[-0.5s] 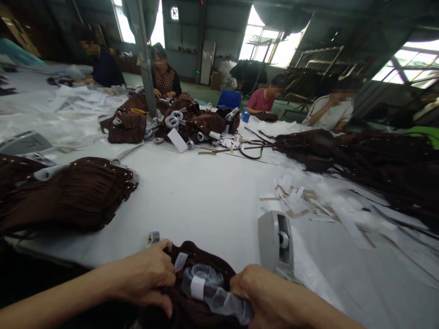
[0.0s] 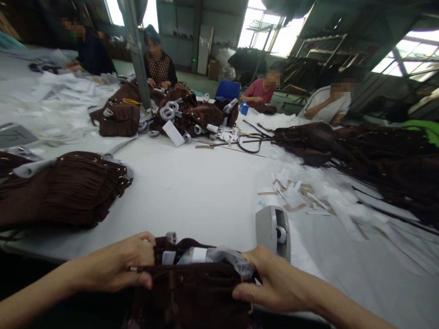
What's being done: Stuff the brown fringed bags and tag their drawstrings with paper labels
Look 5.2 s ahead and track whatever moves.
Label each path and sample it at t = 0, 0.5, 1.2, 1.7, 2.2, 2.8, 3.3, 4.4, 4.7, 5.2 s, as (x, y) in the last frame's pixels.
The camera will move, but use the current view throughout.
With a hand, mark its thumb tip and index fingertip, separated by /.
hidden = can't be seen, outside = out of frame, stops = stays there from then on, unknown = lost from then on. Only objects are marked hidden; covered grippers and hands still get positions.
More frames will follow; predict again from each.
brown fringed drawstring bag: (193, 291) (202, 294) (201, 295) (200, 289) (201, 283) (201, 260) (201, 262) (198, 269) stops
left hand: (152, 284)/(141, 281) (203, 321)/(204, 306) (196, 303)/(184, 299) (168, 278)/(157, 269) (167, 269)/(157, 261) (186, 218)/(190, 221) (194, 219)/(185, 222) (208, 242)/(205, 249) (208, 234)/(208, 244) (211, 247)/(207, 251)
right hand: (237, 295)/(245, 295) outside/(236, 311) (230, 314)/(233, 287) (244, 287)/(246, 284) (247, 267)/(243, 269) (223, 242)/(220, 221) (214, 233)/(220, 229) (223, 251)/(213, 249) (219, 243)/(214, 236) (207, 220)/(206, 226)

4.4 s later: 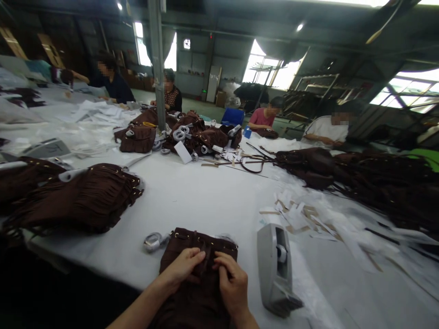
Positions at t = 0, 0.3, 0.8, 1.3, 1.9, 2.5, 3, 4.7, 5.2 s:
brown fringed drawstring bag: (197, 283) (198, 285) (197, 289) (198, 296) (196, 298) (195, 293) (194, 294) (193, 315) (193, 315)
white paper label: hidden hidden hidden hidden hidden hidden hidden (368, 319) outside
left hand: (209, 251)/(205, 259) (209, 244)/(208, 256) (211, 257)/(207, 263) (206, 253)/(205, 263) (206, 253)/(205, 261) (207, 256)/(207, 266) (208, 260)/(206, 270) unknown
right hand: (222, 263)/(212, 260) (218, 255)/(215, 248) (208, 231)/(207, 238) (197, 237)/(204, 242) (201, 234)/(205, 243) (198, 239)/(205, 246) (200, 239)/(206, 248) outside/(391, 320) outside

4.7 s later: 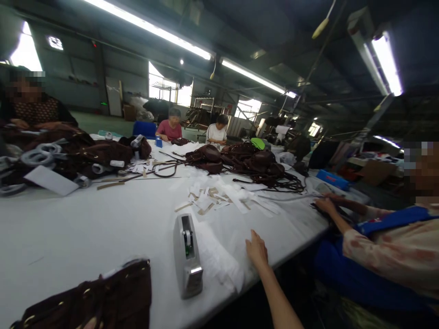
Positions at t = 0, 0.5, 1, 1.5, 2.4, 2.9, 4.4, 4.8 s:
white paper label: (241, 237) (248, 235) (223, 323) outside outside outside (90, 313) (82, 318)
right hand: (248, 237)/(249, 229) (250, 240)/(250, 241) (230, 327)/(222, 312) outside/(218, 322) unknown

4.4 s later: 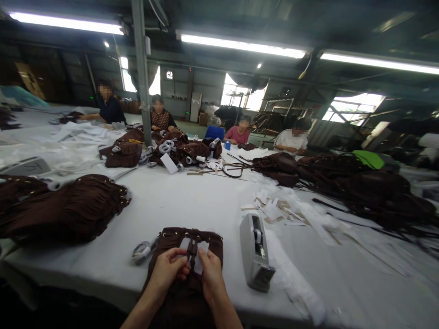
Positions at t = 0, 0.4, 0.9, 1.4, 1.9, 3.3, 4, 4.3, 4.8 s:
white paper label: (193, 255) (190, 254) (193, 254) (193, 259) (191, 259) (191, 268) (189, 275) (186, 270) (186, 268)
left hand: (190, 256)/(187, 252) (179, 242)/(179, 242) (195, 250)/(195, 260) (195, 252)/(196, 260) (194, 255)/(195, 261) (191, 256)/(192, 267) (188, 264)/(186, 278) (190, 264)/(190, 270) (185, 264)/(187, 256)
right hand: (198, 246)/(194, 248) (193, 251)/(192, 247) (197, 254)/(194, 250) (200, 264)/(200, 256) (198, 266)/(196, 261) (197, 259)/(195, 262) (189, 260)/(190, 266) (188, 256)/(189, 262) (187, 254)/(187, 261)

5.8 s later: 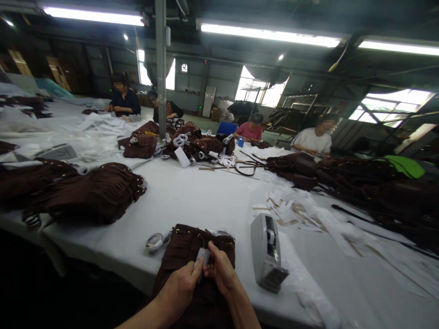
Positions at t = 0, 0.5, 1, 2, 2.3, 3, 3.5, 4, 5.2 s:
left hand: (189, 278)/(206, 258) (199, 266)/(195, 253) (199, 251)/(198, 263) (206, 251)/(204, 261) (203, 253)/(202, 262) (206, 249)/(204, 258) (207, 246)/(203, 253) (206, 250)/(204, 255) (205, 247)/(203, 256)
right hand: (208, 241)/(201, 254) (201, 245)/(200, 257) (201, 247)/(201, 259) (205, 245)/(202, 259) (207, 238)/(204, 249) (203, 239)/(204, 249) (205, 233)/(203, 244) (202, 239)/(202, 244) (202, 245)/(203, 254)

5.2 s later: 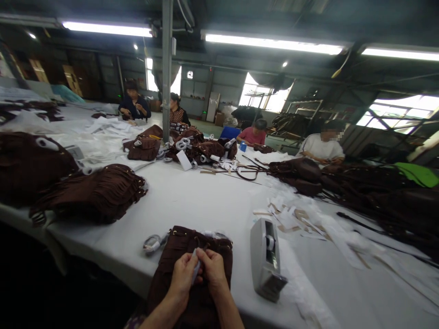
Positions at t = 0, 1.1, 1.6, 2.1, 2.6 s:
small strip of clear tape: hidden hidden (275, 268) (280, 289) hidden
left hand: (201, 249)/(199, 259) (200, 261)/(198, 260) (201, 262)/(198, 260) (200, 263)/(197, 261) (201, 259)/(200, 259)
right hand: (198, 248)/(199, 258) (281, 267)/(276, 275) (277, 268)/(275, 275) (282, 292)/(277, 295) (242, 284)/(241, 291)

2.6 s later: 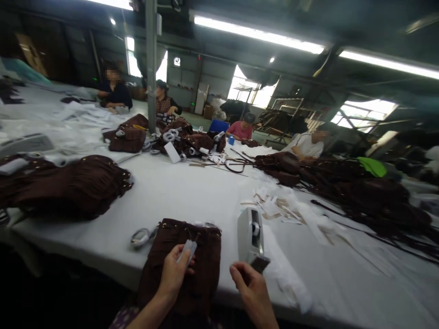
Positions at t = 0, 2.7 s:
left hand: (192, 247)/(191, 248) (190, 247)/(182, 240)
right hand: (232, 266)/(230, 272) (188, 246)/(187, 250)

